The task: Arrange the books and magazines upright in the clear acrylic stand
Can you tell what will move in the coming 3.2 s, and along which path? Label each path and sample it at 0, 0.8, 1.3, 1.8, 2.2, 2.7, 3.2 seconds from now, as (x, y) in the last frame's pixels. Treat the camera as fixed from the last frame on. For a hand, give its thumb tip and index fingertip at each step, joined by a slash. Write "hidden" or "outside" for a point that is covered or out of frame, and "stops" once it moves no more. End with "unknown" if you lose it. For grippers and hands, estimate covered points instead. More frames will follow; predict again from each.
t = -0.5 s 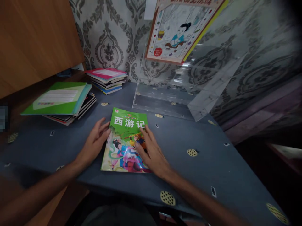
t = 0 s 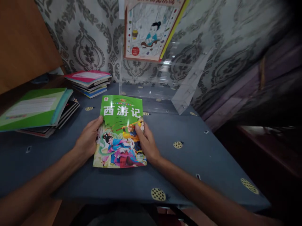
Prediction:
green Journey to the West book: (121, 131) (128, 124) (134, 114) stops
bunch of green and teal notebooks: (35, 109) (35, 109) (35, 109) (35, 109) (37, 108) (37, 106) (38, 100)
left hand: (105, 117)/(111, 116) (106, 106)/(115, 112) (95, 100)/(106, 114) (62, 125)/(52, 107) (42, 126)/(42, 112) (13, 126)/(35, 112) (8, 116)/(28, 104)
right hand: (135, 124)/(133, 118) (141, 118)/(138, 119) (135, 125)/(137, 125) (130, 129)/(133, 129) stops

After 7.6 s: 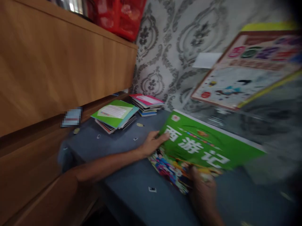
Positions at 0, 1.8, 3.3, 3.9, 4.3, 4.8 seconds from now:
green Journey to the West book: (193, 151) (189, 153) (182, 152) (179, 153) (176, 153) (178, 168)

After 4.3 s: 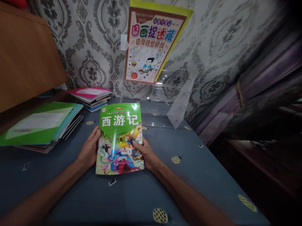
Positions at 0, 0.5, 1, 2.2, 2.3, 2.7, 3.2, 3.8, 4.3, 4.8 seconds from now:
green Journey to the West book: (120, 137) (124, 150) (122, 156) (121, 154) (121, 154) (121, 154) (121, 154) (121, 154) (120, 153) (121, 145)
left hand: (103, 129)/(103, 124) (107, 132)/(108, 132) (113, 142)/(114, 133) (138, 192)/(144, 172) (138, 196)/(146, 179) (137, 193)/(146, 183) (134, 192)/(145, 186) (109, 146)/(109, 135) (106, 141)/(106, 136) (108, 138)/(111, 132)
right hand: (132, 142)/(130, 136) (138, 137)/(134, 135) (135, 139)/(133, 135) (130, 133)/(128, 127) (130, 133)/(128, 127) (130, 133)/(128, 127) (131, 138)/(127, 131) (131, 180)/(127, 161) (132, 179)/(128, 159) (131, 149)/(135, 134)

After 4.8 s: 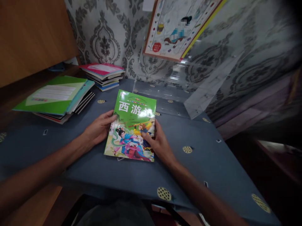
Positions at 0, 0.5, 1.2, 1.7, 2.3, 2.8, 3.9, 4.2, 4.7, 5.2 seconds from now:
green Journey to the West book: (132, 126) (140, 107) (132, 109) (133, 109) (132, 122) (126, 142) (134, 127) (139, 104) (133, 100) (139, 99)
left hand: (120, 117)/(123, 111) (123, 96)/(123, 94) (122, 112)/(122, 109) (122, 118)/(122, 113) (115, 121)/(123, 111) (105, 132)/(122, 130) (113, 121)/(121, 113) (124, 111)/(126, 110) (126, 107)/(124, 108) (133, 102)/(128, 100)
right hand: (143, 131)/(147, 116) (150, 117)/(149, 110) (145, 121)/(139, 115) (179, 68)/(161, 83) (171, 103)/(155, 120) (107, 123)/(105, 112) (178, 167)/(158, 121) (151, 109)/(151, 98) (142, 109)/(144, 100) (149, 106)/(148, 103)

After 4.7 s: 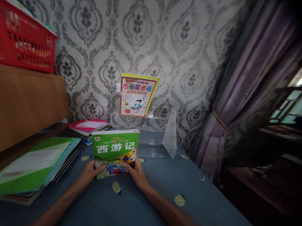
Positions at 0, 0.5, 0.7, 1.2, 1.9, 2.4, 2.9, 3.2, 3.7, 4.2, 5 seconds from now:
green Journey to the West book: (116, 154) (121, 152) (119, 151) (114, 178) (101, 200) (103, 197) stops
left hand: (109, 164)/(109, 163) (115, 157)/(112, 153) (114, 157)/(112, 153) (105, 166)/(105, 166) (100, 173)/(100, 168) (100, 173)/(100, 168) (109, 176)/(112, 170) (127, 185)/(140, 190) (80, 217)/outside (82, 177)/(90, 176) (82, 180)/(89, 177)
right hand: (124, 162)/(125, 151) (130, 158)/(129, 154) (129, 159)/(128, 155) (133, 163)/(127, 156) (127, 171)/(125, 179) (127, 165)/(118, 162) (146, 184)/(136, 177) (145, 184)/(137, 170) (142, 186)/(136, 177) (86, 200)/(73, 202) outside

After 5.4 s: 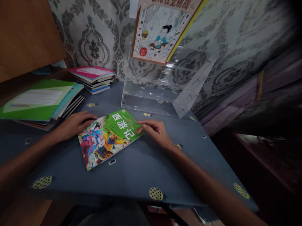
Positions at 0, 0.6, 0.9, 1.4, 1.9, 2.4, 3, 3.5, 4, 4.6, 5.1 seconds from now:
green Journey to the West book: (109, 136) (109, 136) (109, 136) (109, 142) (111, 144) (125, 140) (127, 140) (127, 140) (128, 141) (128, 140) (125, 140)
left hand: (95, 122)/(98, 121) (105, 122)/(107, 117) (105, 122)/(106, 117) (113, 121)/(101, 122) (111, 121)/(110, 119) (114, 119)/(113, 115) (115, 122)/(114, 115) (115, 123)/(115, 116) (115, 123)/(114, 116) (113, 119)/(112, 115) (115, 119)/(112, 120)
right hand: (141, 124)/(134, 123) (130, 121)/(123, 115) (134, 132)/(128, 122) (140, 135)/(135, 126) (142, 132)/(143, 119) (144, 131)/(137, 125) (149, 131)/(141, 125) (149, 131)/(141, 126) (150, 131)/(142, 126) (151, 132)/(142, 127) (146, 130)/(138, 126)

